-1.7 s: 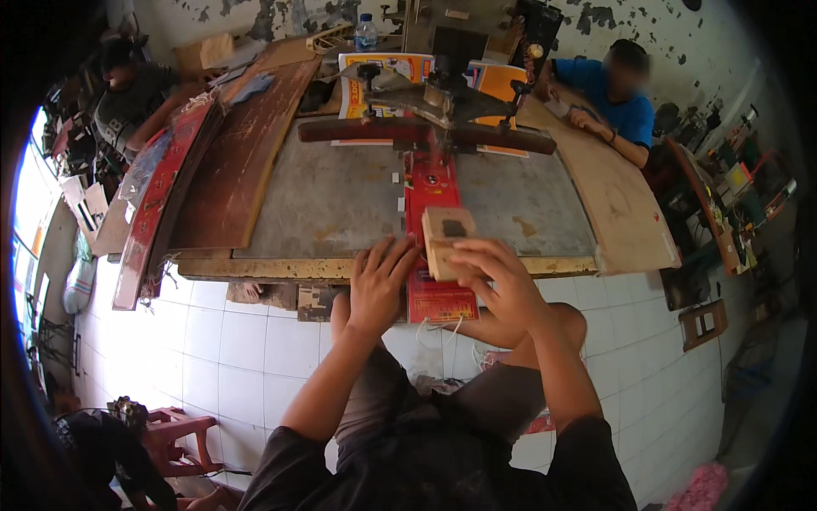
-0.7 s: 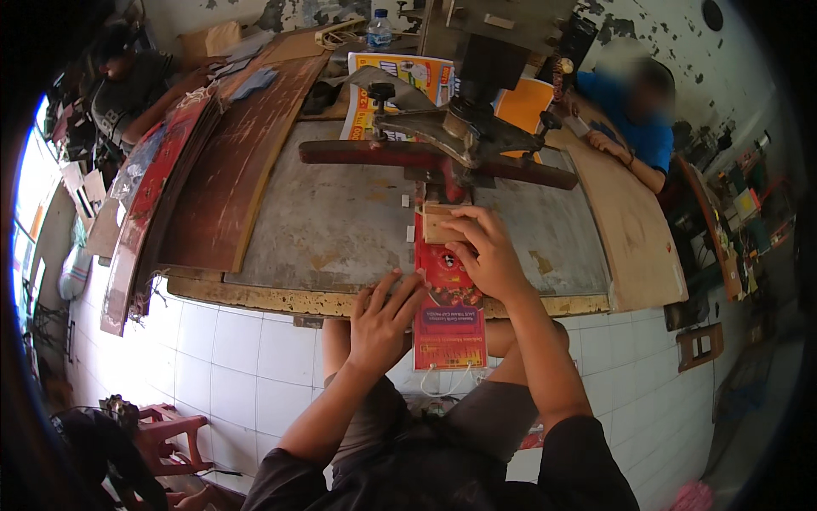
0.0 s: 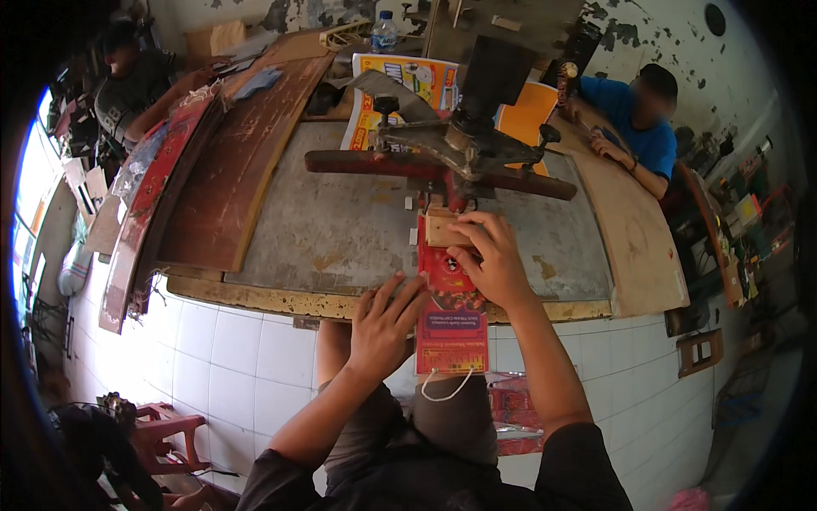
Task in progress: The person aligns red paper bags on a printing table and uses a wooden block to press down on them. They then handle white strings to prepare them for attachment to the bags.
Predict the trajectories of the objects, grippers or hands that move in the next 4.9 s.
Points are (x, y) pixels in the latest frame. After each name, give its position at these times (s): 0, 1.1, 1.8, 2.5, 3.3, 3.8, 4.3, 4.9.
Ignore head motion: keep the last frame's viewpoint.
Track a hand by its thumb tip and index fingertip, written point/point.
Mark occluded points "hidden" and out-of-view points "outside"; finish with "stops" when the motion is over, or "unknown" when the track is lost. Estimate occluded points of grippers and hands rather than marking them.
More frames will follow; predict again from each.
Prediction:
wooden block: (446, 227) (449, 227) (449, 227) (478, 270) (623, 195) stops
left hand: (415, 323)/(425, 291) (404, 312)/(421, 287) (410, 314)/(425, 288) (399, 335)/(397, 299) (365, 320)/(332, 315) (371, 314)/(332, 320) (372, 314)/(334, 319) (371, 315)/(331, 311)
right hand: (455, 250)/(458, 228) (477, 241)/(476, 212) (483, 240)/(482, 215) (499, 306)/(504, 284) (625, 209)/(629, 197) stops

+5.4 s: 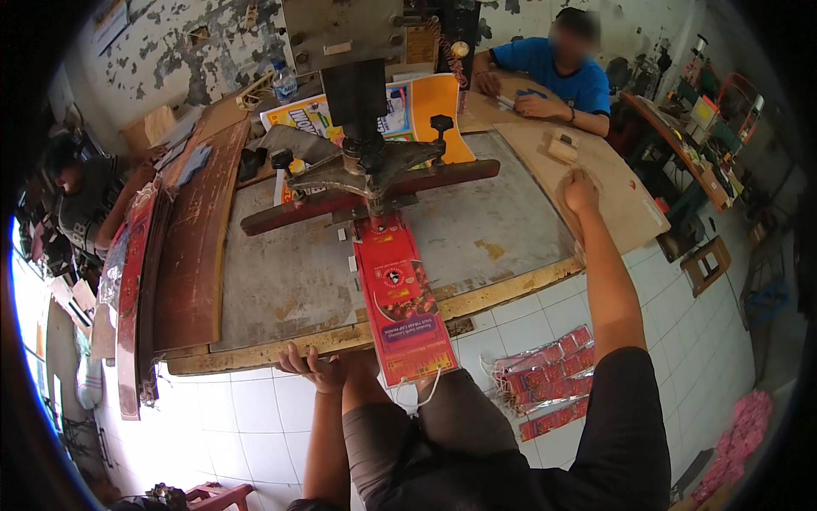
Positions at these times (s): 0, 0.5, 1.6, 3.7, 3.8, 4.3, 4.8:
long red printed bags with white string: (392, 268) (392, 268) (393, 250) (394, 217) (394, 217) (395, 215) (380, 214)
left hand: (340, 343)/(309, 347) (338, 347)/(316, 335) (316, 286)/(311, 275) (343, 177)/(339, 166) (343, 177)/(339, 167) (342, 182)/(338, 170) (352, 279)/(339, 249)
right hand: (570, 175)/(576, 167) (561, 201)/(568, 190) (435, 376)/(428, 315) (423, 319)/(412, 261) (423, 318)/(411, 261) (424, 309)/(416, 258) (415, 303)/(412, 253)

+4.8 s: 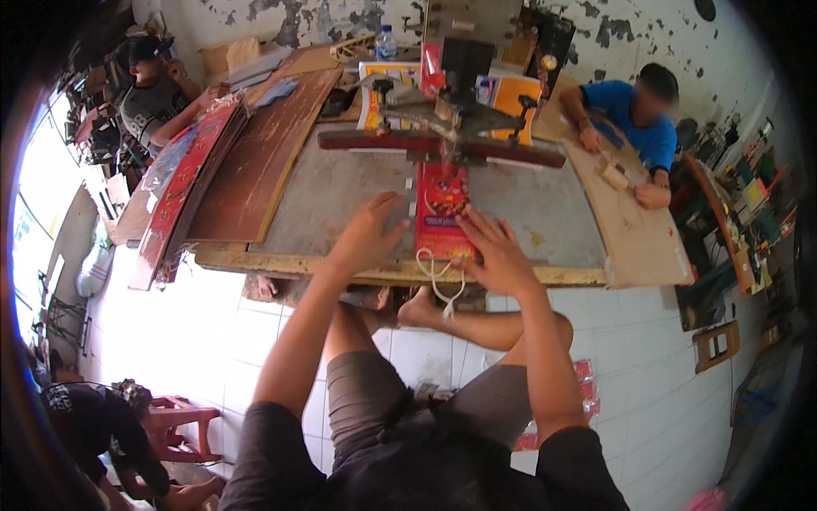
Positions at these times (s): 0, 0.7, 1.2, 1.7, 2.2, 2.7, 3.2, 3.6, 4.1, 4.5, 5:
left hand: (404, 225)/(399, 196) (425, 260)/(422, 235) stops
right hand: (454, 263)/(463, 219) (455, 262)/(461, 215) (452, 265)/(461, 217) (455, 267)/(463, 218) (455, 267)/(463, 218) (453, 268)/(462, 219) (454, 268)/(462, 220) (454, 269)/(462, 220) (453, 267)/(463, 220) (465, 288)/(470, 242) (612, 198)/(625, 178)

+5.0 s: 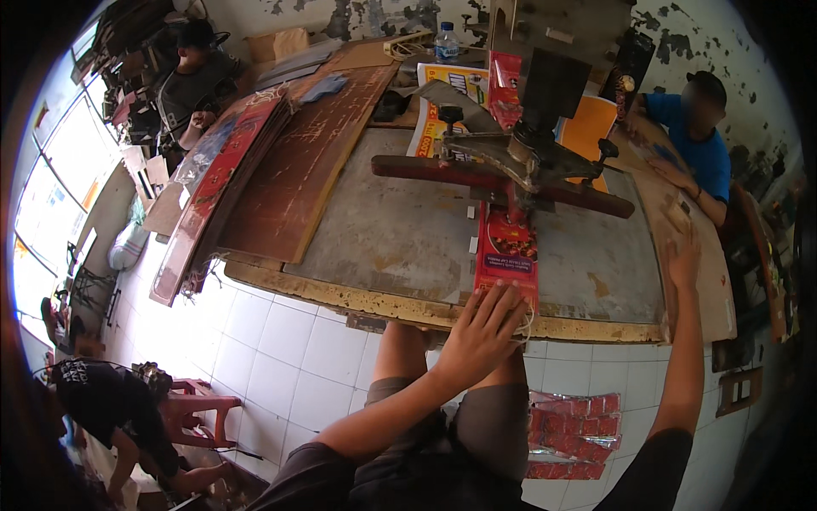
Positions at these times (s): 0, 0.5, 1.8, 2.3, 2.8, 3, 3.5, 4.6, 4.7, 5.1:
wooden block: (677, 213) (680, 211) (523, 298) (507, 238) stops
left hand: (516, 345)/(523, 300) (497, 341)/(517, 303) (504, 331)/(515, 301) (509, 333)/(524, 296) (508, 340)/(526, 302) (508, 340)/(525, 303) (512, 342)/(526, 305) (500, 339)/(519, 301) stops
right hand: (673, 240)/(688, 219) (671, 227)/(682, 212) (530, 336)/(531, 310) (506, 262)/(509, 242) (513, 265)/(514, 246) (514, 264)/(513, 245) (516, 263)/(515, 244) (534, 251)/(534, 224) stops

